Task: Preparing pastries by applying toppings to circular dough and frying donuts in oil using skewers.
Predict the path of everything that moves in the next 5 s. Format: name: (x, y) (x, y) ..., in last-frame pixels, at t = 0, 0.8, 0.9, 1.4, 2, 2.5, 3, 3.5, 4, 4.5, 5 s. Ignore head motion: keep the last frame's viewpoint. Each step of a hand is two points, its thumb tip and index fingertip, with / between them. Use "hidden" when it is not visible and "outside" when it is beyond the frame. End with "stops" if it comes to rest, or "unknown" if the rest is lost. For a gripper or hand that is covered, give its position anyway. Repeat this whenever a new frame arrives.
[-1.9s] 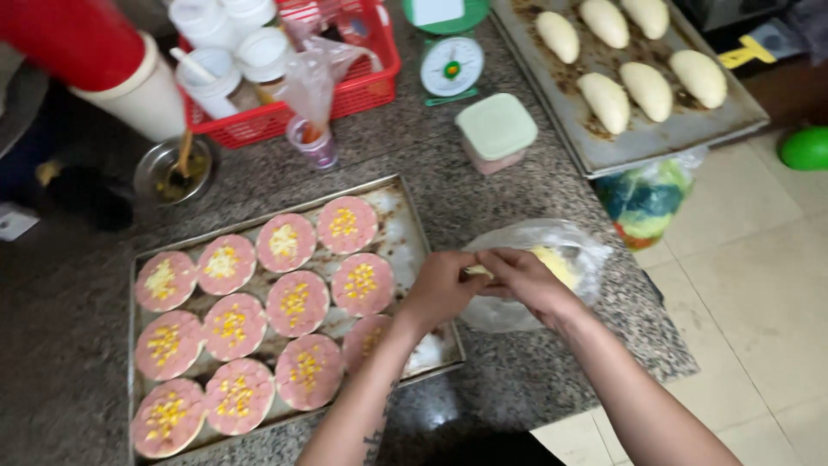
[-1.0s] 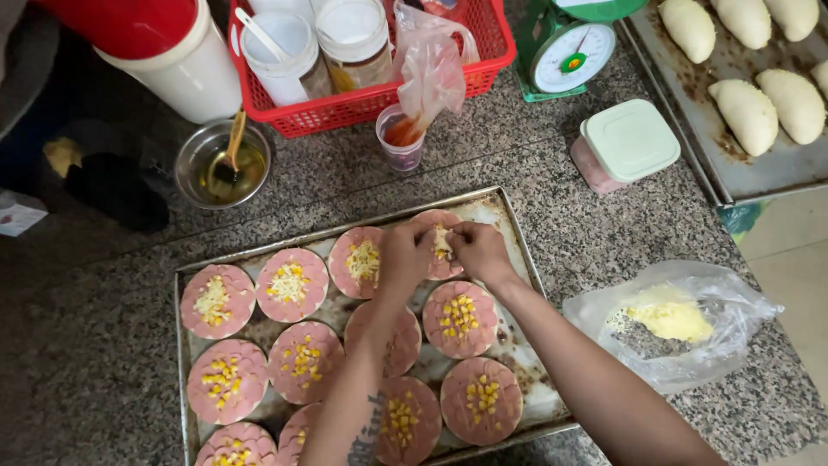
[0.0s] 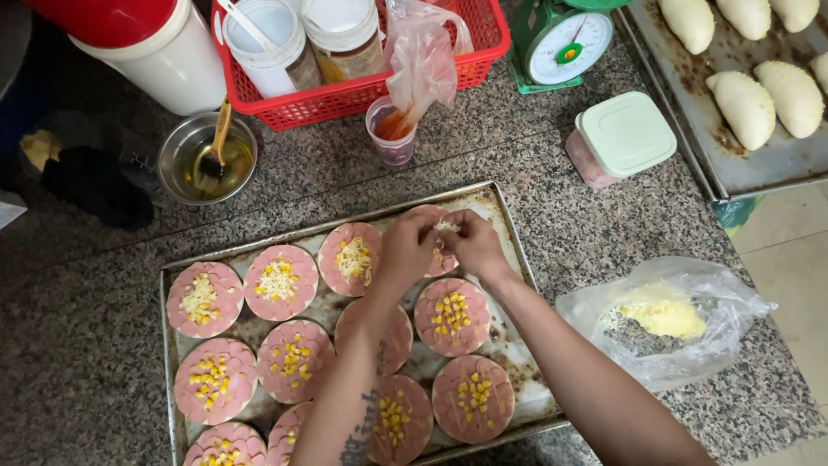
left hand: (436, 236)/(440, 226) (424, 230)/(423, 231) (424, 230)/(425, 232) (436, 235)/(440, 229) (431, 238)/(430, 231) (431, 237)/(434, 230) (432, 249)/(433, 249) (438, 236)/(447, 223) (439, 250)/(445, 246) (446, 239)/(450, 220) (428, 228)/(431, 224)
right hand: (442, 232)/(443, 224) (453, 235)/(448, 229) (452, 233)/(446, 228) (440, 232)/(439, 219) (433, 240)/(438, 228) (446, 237)/(445, 230) (451, 229)/(450, 226) (445, 227)/(444, 223) (458, 220)/(452, 220) (448, 226)/(441, 218) (447, 230)/(445, 224)

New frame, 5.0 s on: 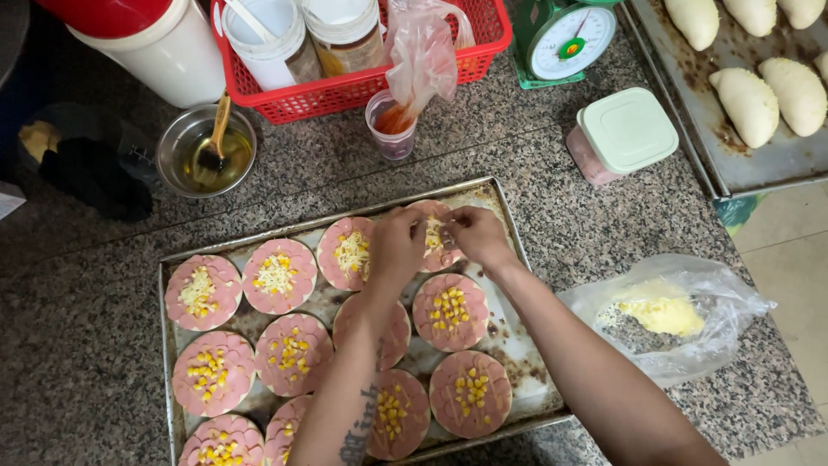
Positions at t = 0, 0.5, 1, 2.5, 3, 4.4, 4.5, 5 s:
clump of shredded cheese: (436, 233) (455, 229) (462, 232) (452, 233) (449, 241) (478, 271) (477, 276) (467, 289)
left hand: (425, 226)/(427, 222) (410, 226)/(417, 215) (427, 254)/(434, 241) (445, 235)/(452, 223) (441, 232)/(440, 228) (471, 277)/(469, 260) (479, 291)/(473, 260) (465, 296)/(463, 292)
right hand: (445, 228)/(442, 223) (458, 214)/(451, 209) (466, 223)/(457, 217) (448, 217)/(449, 211) (442, 225)/(444, 220) (478, 248)/(472, 251) (479, 256)/(472, 258) (466, 288)/(467, 280)

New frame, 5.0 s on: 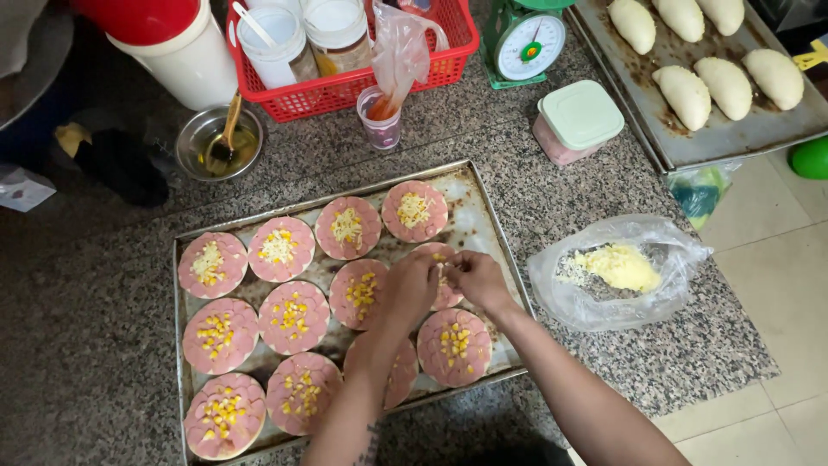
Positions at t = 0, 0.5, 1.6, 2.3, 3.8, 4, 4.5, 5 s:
left hand: (441, 270)/(439, 269) (443, 277)/(446, 277) (427, 284)/(440, 264) (434, 283)/(442, 259) (436, 294)/(444, 275) (477, 280)/(484, 260) (624, 255)/(618, 251) (607, 261)/(596, 254)
right hand: (445, 272)/(446, 266) (445, 279)/(441, 268) (474, 246)/(457, 247) (478, 241)/(453, 250) (563, 243)/(537, 244) (652, 247)/(635, 245) (649, 264)/(650, 233) (603, 279)/(613, 253)

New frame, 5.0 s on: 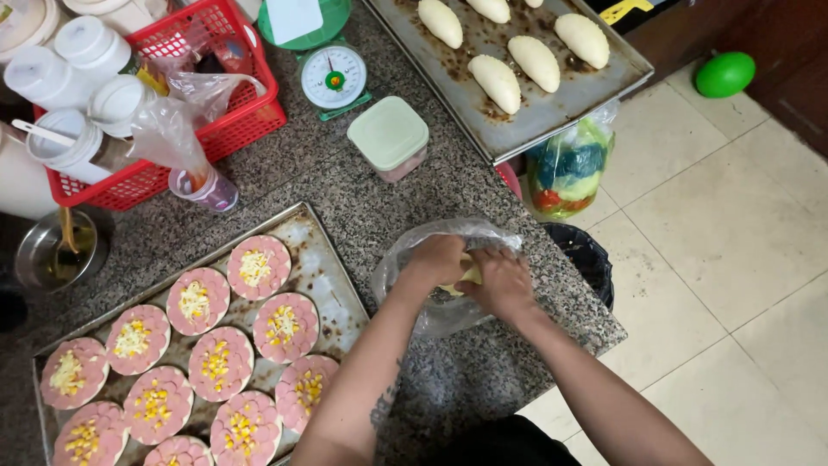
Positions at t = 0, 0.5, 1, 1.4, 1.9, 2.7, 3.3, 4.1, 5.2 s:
clump of shredded cheese: hidden (460, 269) (446, 270) (346, 305) (260, 336) (297, 327) (289, 329) stops
left hand: (461, 267)/(456, 260) (454, 279)/(449, 273) (428, 275)/(432, 258) (351, 312)/(353, 287) (247, 348)/(252, 337) (283, 333)/(287, 335) (261, 332)/(275, 326) (262, 336)/(265, 338) (273, 344)/(276, 338)
right hand: (460, 287)/(469, 257) (461, 284)/(466, 260) (459, 262)/(458, 245) (347, 283)/(345, 294) (270, 329)/(279, 318) (291, 332)/(297, 320) (295, 321)/(298, 315) (303, 318)/(306, 318) (296, 318)/(300, 311)

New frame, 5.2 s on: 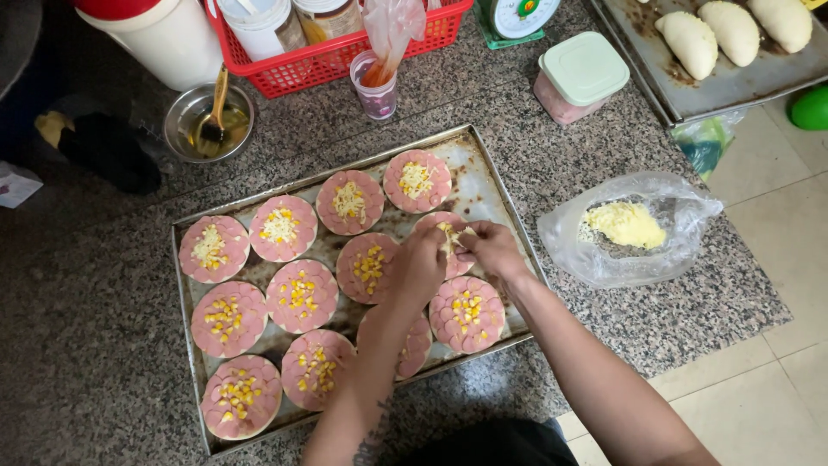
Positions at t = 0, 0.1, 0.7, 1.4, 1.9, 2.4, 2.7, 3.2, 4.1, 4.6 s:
clump of shredded cheese: (454, 238) (456, 234) (461, 230) (473, 236) (474, 235) (458, 238) (457, 239) (473, 235) (370, 254) (371, 257)
left hand: (442, 254)/(443, 249) (443, 252)/(443, 257) (453, 240)/(456, 230) (430, 240)/(433, 244) (441, 245)/(446, 232) (454, 237)/(454, 235) (448, 231)/(449, 232) (435, 233)/(437, 236) (368, 262)/(370, 252) (364, 270)/(364, 267)
right hand: (458, 235)/(457, 230) (460, 234)/(458, 232) (451, 228)/(450, 229) (474, 227)/(466, 226) (477, 225)/(469, 223) (453, 232)/(452, 227) (461, 234)/(456, 234) (473, 217)/(463, 225) (371, 263)/(379, 256) (375, 264)/(380, 257)

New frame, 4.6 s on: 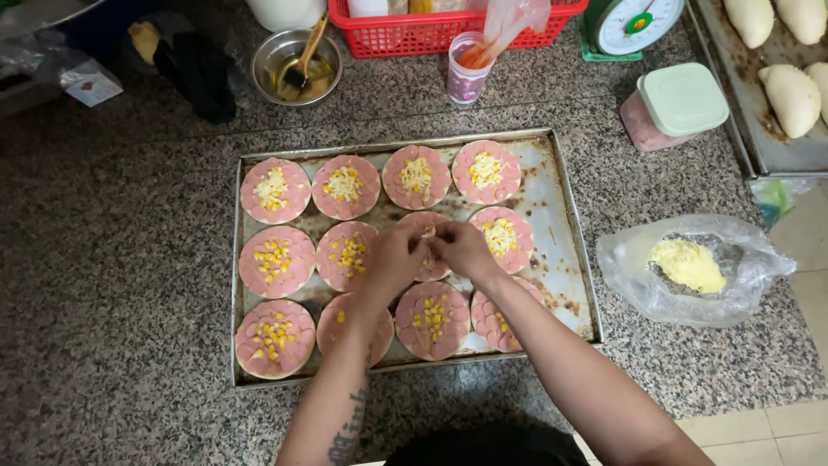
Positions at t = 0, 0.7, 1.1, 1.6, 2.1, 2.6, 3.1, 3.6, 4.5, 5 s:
left hand: (424, 247)/(422, 244) (418, 236)/(416, 244) (429, 247)/(430, 243) (420, 239)/(432, 230) (422, 234)/(425, 236) (411, 240)/(416, 236) (417, 239)/(420, 228) (411, 232)/(412, 230) (416, 250)/(425, 227) (432, 263)/(446, 217)
right hand: (430, 244)/(432, 238) (436, 243)/(442, 246) (438, 243)/(442, 247) (434, 247)/(443, 250) (435, 241)/(439, 240) (434, 238)/(434, 233) (434, 237)/(432, 229) (432, 236)/(433, 231) (461, 216)/(440, 223) (470, 208)/(440, 222)

